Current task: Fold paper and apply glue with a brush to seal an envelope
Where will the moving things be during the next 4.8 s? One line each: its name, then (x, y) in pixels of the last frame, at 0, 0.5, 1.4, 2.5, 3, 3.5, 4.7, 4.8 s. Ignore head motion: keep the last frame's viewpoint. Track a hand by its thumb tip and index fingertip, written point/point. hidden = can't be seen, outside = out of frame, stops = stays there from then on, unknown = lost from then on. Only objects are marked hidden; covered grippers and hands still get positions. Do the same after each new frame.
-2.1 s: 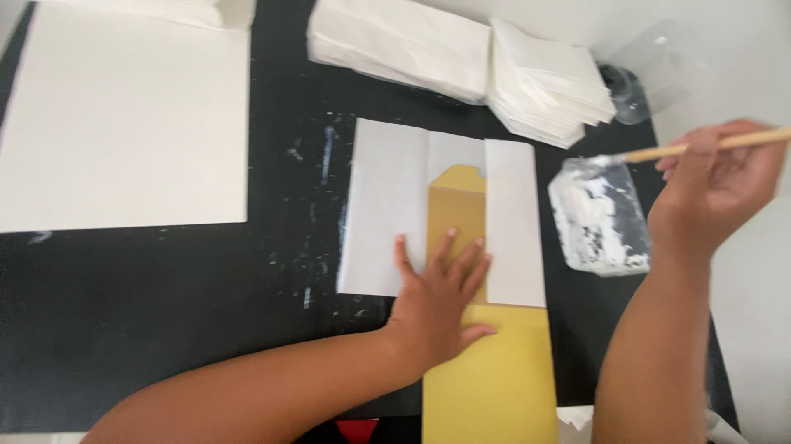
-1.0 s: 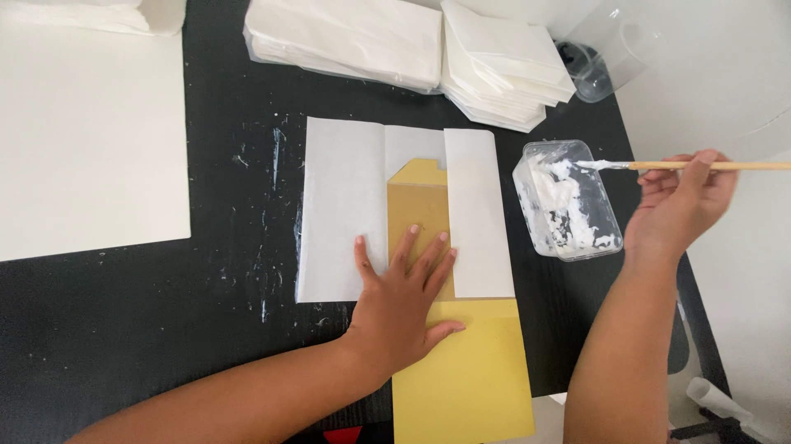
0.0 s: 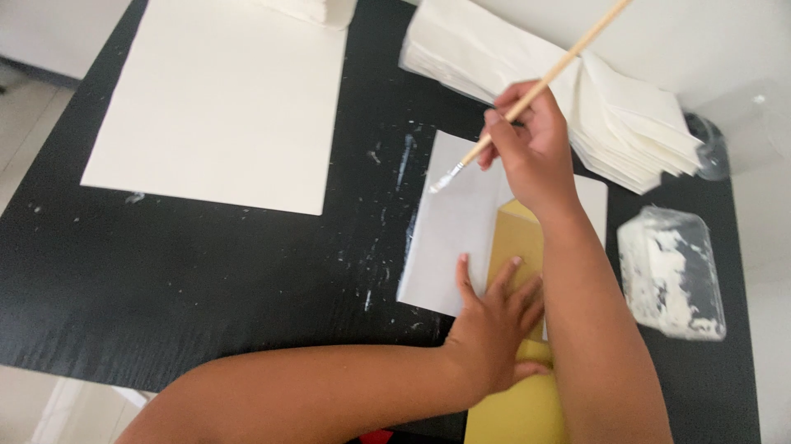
wooden glue brush: (534, 92) (573, 81) (541, 88) (588, 83) (597, 81) (598, 91) (606, 101) (591, 99)
right hand: (490, 113)/(500, 109) (507, 105)/(518, 105) (485, 115)/(494, 113) (503, 112)/(514, 105) (511, 109)/(523, 106) (509, 117)/(524, 108) (522, 125)/(534, 117) (505, 125)/(518, 121)

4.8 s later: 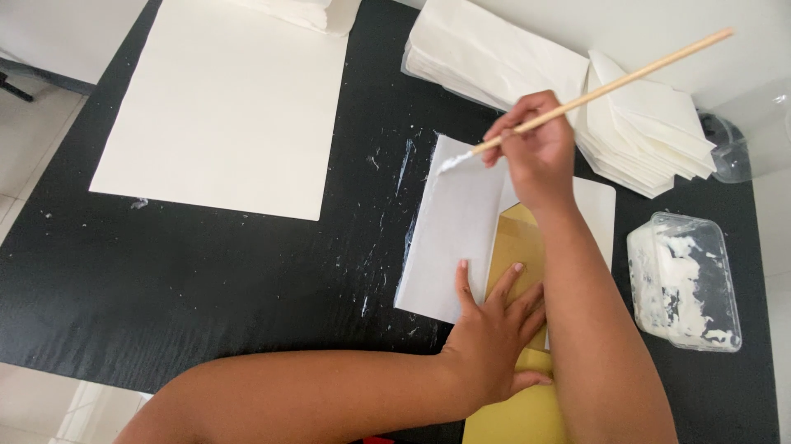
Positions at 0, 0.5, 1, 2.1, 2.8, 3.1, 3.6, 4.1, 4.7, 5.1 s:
wooden glue brush: (586, 99) (608, 97) (601, 102) (773, 232) (741, 219) (726, 244) stops
white paper sheet (envelope): (499, 243) (499, 243) (499, 243) (499, 243) (499, 243) (499, 243) (499, 243) (484, 231) (483, 232) (494, 239)
left hand: (552, 379)/(551, 297) (555, 380)/(553, 297) (555, 382)/(553, 299) (551, 383)/(561, 306) (563, 389)/(561, 313) (563, 390)/(564, 315) (542, 283)/(525, 270) (503, 175)/(494, 164) (509, 168)/(499, 160) (479, 163)/(479, 145)
right hand: (498, 127)/(511, 123) (520, 104)/(530, 106) (516, 102)/(522, 104) (749, 253)/(752, 251) (715, 238)/(722, 229) (592, 259)/(593, 226) (609, 248)/(596, 215) (604, 248)/(603, 215) (604, 247)/(605, 214) (597, 247)/(594, 212)

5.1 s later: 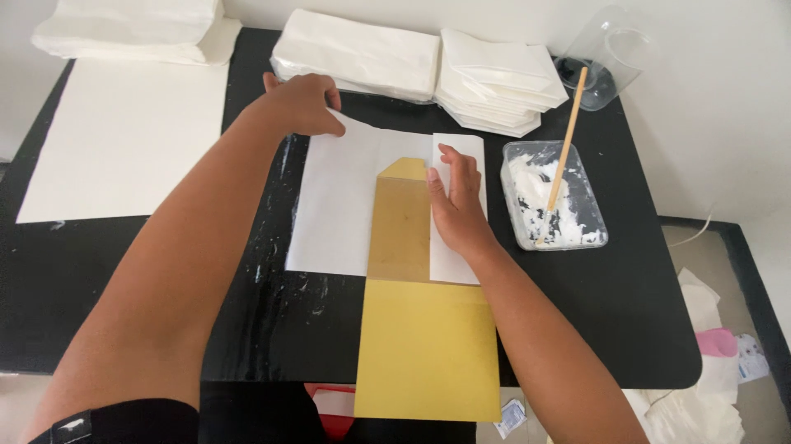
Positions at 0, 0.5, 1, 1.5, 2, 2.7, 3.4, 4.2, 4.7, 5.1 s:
white paper sheet (envelope): (393, 203) (394, 205) (395, 204) (393, 203) (392, 204) (410, 206) (428, 206) stops
left hand: (331, 130)/(331, 116) (363, 160)/(326, 121) (334, 159)/(319, 112) (354, 150)/(311, 109) (347, 280)/(261, 197) (369, 271)/(319, 192) (419, 286)/(419, 224) (438, 265)/(439, 222) (445, 175)/(439, 148) (416, 305)/(427, 255)
right hand: (433, 173)/(438, 149) (433, 171)/(438, 147) (431, 170)/(436, 147) (430, 171)/(435, 148) (446, 160)/(443, 142) (496, 153)/(470, 140) (500, 152)/(475, 138) (476, 158)/(461, 148) (483, 153)/(464, 143) (484, 156)/(467, 144)

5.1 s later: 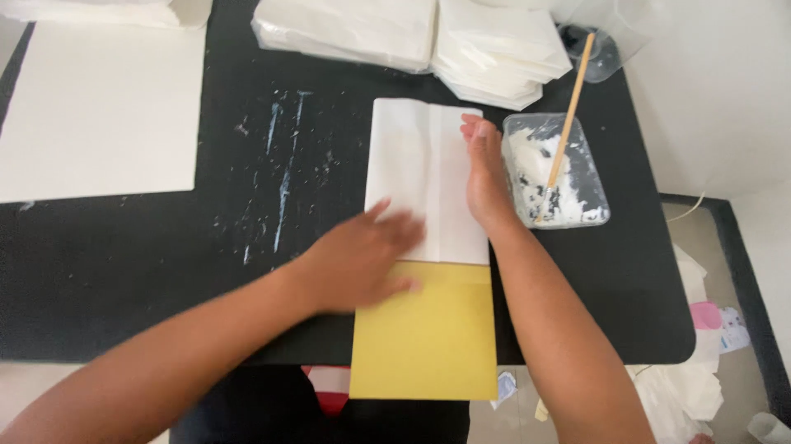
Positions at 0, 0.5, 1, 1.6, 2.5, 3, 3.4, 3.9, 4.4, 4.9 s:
white paper sheet (envelope): (428, 183) (428, 183) (428, 183) (426, 181) (427, 182) (428, 183) (401, 188) (378, 186) stops
yellow cardboard template: (424, 300) (424, 300) (424, 300) (424, 300) (424, 300) (424, 300) (412, 309) (374, 305) stops
left hand: (413, 287)/(424, 234) (291, 356)/(335, 215) (323, 242)/(379, 168) (440, 172)/(443, 141) (433, 215)/(438, 179) (445, 211)/(443, 169) (417, 403)/(422, 300) (364, 314)/(372, 248) (407, 149)/(403, 118) (364, 259)/(371, 238)
right hand: (484, 128)/(465, 116) (491, 129)/(470, 115) (499, 128)/(470, 113) (500, 126)/(469, 112) (504, 124)/(471, 113) (517, 126)/(470, 112) (517, 127)/(457, 114) (415, 180)/(416, 147) (425, 167)/(414, 148) (419, 168)/(419, 145)

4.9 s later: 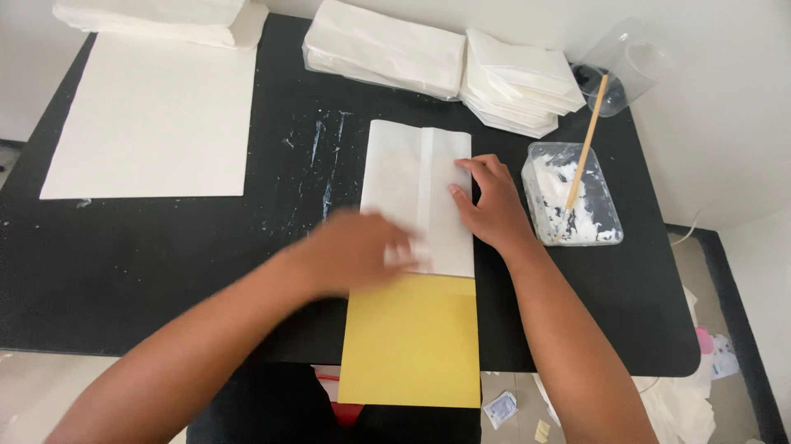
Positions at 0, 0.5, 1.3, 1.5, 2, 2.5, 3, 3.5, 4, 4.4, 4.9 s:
left hand: (413, 265)/(414, 247) (388, 180)/(382, 157) (388, 181)/(383, 154) (391, 177)/(391, 151) (408, 169)/(413, 152) (415, 189)/(422, 177) (415, 205)/(423, 187) (416, 221)/(428, 203) (406, 241)/(416, 216) (409, 214)/(401, 213) (430, 217)/(445, 152)
right hand: (456, 186)/(456, 165) (448, 186)/(456, 166) (446, 179)/(457, 163) (445, 173)/(457, 154) (444, 173)/(449, 151) (448, 187)/(435, 172) (453, 198)/(428, 179) (450, 187)/(435, 161) (413, 202)/(436, 159) (411, 214)/(437, 160) (412, 221)/(439, 159)

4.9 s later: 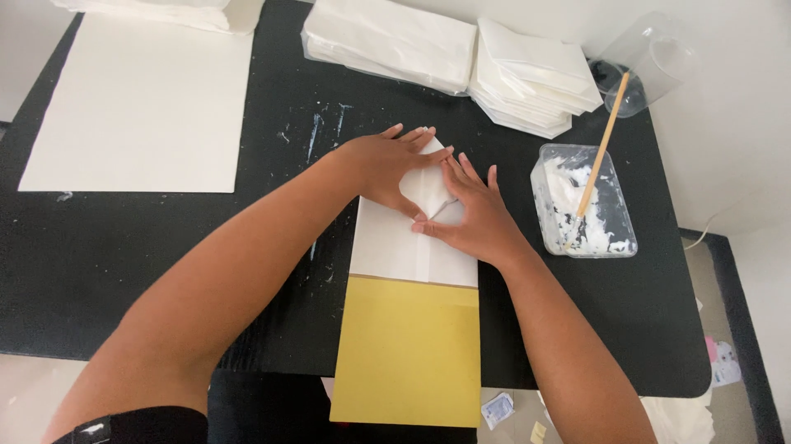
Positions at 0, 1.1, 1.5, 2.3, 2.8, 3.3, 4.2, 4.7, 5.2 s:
left hand: (429, 223)/(448, 152) (423, 233)/(444, 146) (419, 233)/(445, 142) (420, 231)/(444, 142) (425, 233)/(442, 138) (405, 251)/(405, 208) (416, 188)/(425, 152) (416, 179)/(425, 161) (403, 223)/(425, 202)
right hand: (409, 227)/(441, 160) (457, 184)/(473, 150) (437, 191)/(466, 155) (456, 181)/(472, 144) (420, 207)/(442, 167) (412, 218)/(442, 167) (411, 218)/(441, 169) (412, 222)/(442, 171) (415, 224)/(441, 170)

